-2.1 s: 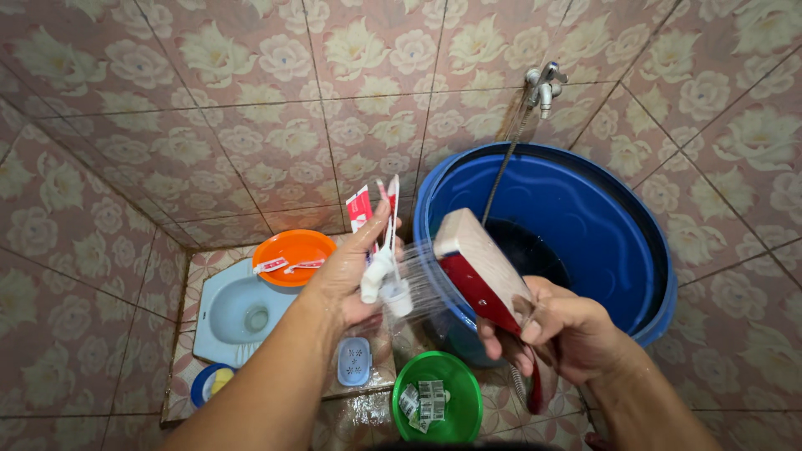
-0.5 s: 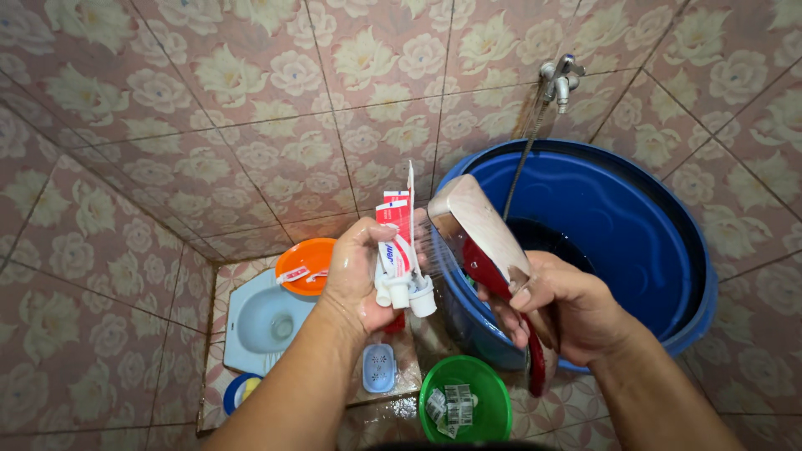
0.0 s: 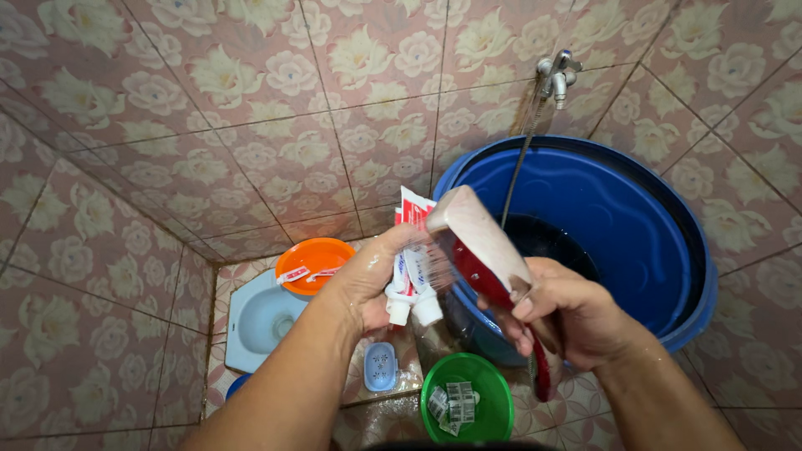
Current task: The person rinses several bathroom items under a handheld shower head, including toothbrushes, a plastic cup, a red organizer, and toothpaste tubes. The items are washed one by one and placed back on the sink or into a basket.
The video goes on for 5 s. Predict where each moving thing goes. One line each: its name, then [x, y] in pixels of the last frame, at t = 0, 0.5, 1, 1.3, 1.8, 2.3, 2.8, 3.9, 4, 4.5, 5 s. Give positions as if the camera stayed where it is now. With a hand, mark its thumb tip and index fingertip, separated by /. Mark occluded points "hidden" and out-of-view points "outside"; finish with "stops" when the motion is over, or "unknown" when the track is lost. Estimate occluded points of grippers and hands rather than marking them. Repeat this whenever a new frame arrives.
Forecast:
chrome and red handheld shower head: [485, 254] [485, 253] [507, 266] [470, 286] [453, 302] [436, 336] [443, 346] [396, 351] [397, 350] [402, 352] [404, 353]
bunch of red and white toothpaste tubes: [412, 263] [422, 282] [405, 253] [418, 299] [421, 322] [429, 397] [370, 373] [378, 323] [376, 323] [377, 333] [369, 345]
left hand: [428, 225]/[446, 234] [440, 253]/[455, 259] [427, 246]/[430, 244] [443, 271]/[437, 300] [433, 297]/[454, 304] [422, 344]/[438, 354] [374, 351]/[381, 357] [383, 343]/[384, 343] [383, 345]/[383, 344] [384, 351]/[384, 348] [399, 362]/[399, 357]
right hand: [531, 306]/[488, 302] [526, 304]/[488, 299] [546, 318]/[510, 311] [501, 344]/[489, 333] [465, 347]/[456, 340] [459, 374]/[450, 372] [469, 380]/[453, 378] [425, 378]/[415, 373] [421, 377]/[412, 373] [427, 380]/[422, 377] [429, 379]/[426, 376]

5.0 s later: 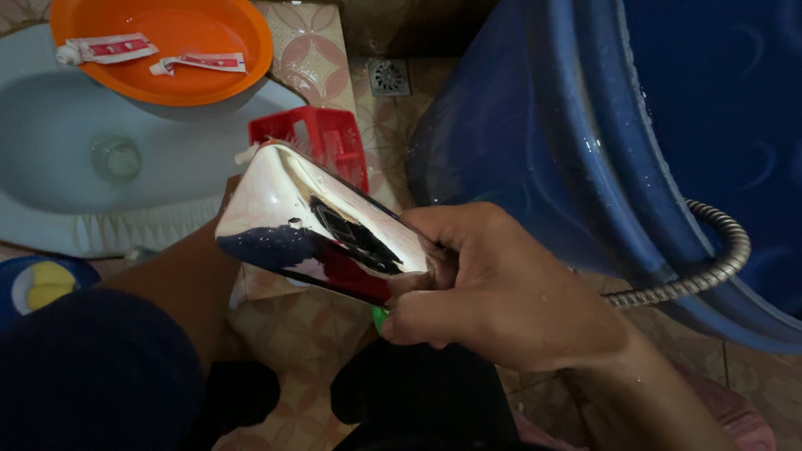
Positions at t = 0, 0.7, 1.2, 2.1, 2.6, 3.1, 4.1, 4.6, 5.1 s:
chrome and red handheld shower head: [323, 228] [319, 239] [320, 233] [568, 161] [636, 122] [640, 35] [655, 77] outside [678, 5]
bunch of red and white toothpaste tubes: [251, 154] [254, 152] [248, 160] [280, 167] stops
pair of flattened red and white toothpaste tubes: [157, 56] [157, 56] [157, 56] [157, 56] [157, 56] [157, 56] outside outside outside
left hand: [300, 194]/[301, 185] [269, 210]/[271, 195] [259, 215]/[262, 198] [274, 136]/[282, 136] [181, 119]/[182, 130] [77, 54]/[74, 51] [140, 35]/outside [158, 36]/outside [149, 11]/outside
right hand: [395, 320]/[378, 290] [384, 325]/[367, 299] [392, 324]/[376, 301] [604, 261]/[576, 248] [637, 195]/[633, 243] [594, 164]/[594, 173] [563, 159]/[562, 171] [555, 160]/[553, 172] [555, 165]/[553, 176]

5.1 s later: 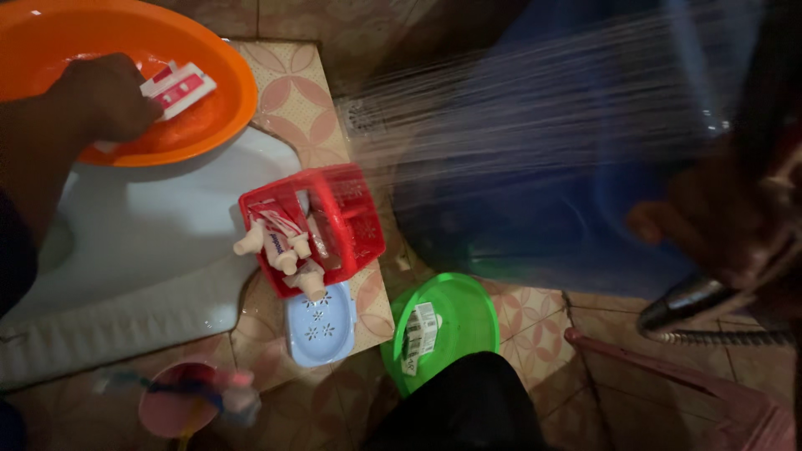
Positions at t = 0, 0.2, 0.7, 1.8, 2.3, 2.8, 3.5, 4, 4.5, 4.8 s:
pair of flattened red and white toothpaste tubes: [173, 91] [190, 93] [471, 4] hidden hidden hidden hidden hidden hidden hidden
left hand: [150, 113]/[129, 91] [180, 140]/[168, 128] outside/[475, 61] unknown
right hand: [672, 269]/[657, 273] [689, 270]/[668, 274] unknown

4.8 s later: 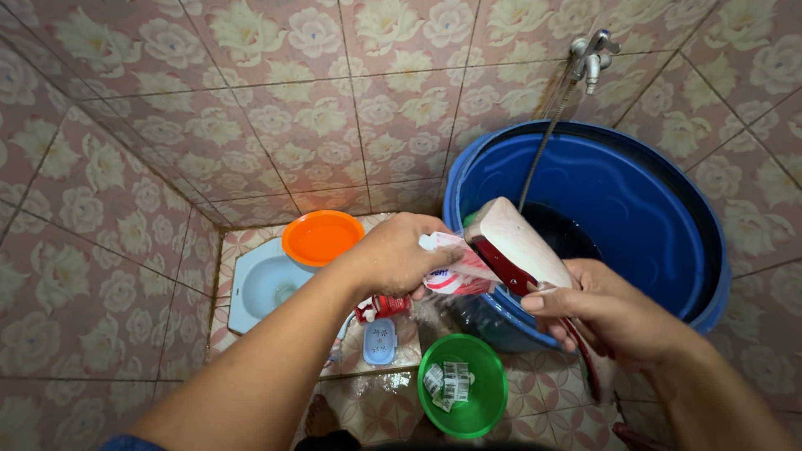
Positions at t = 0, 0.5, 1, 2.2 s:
chrome and red handheld shower head: [518, 253] [506, 301] [489, 337] [443, 334]
pair of flattened red and white toothpaste tubes: [456, 266] [426, 282] [396, 300] [420, 299]
left hand: [457, 258]/[449, 261] [419, 286]/[419, 284] [386, 295]/[388, 294] [416, 302]/[414, 295]
right hand: [530, 305]/[536, 310] [504, 342]/[515, 344] [483, 376]/[488, 359] [450, 356]/[454, 346]

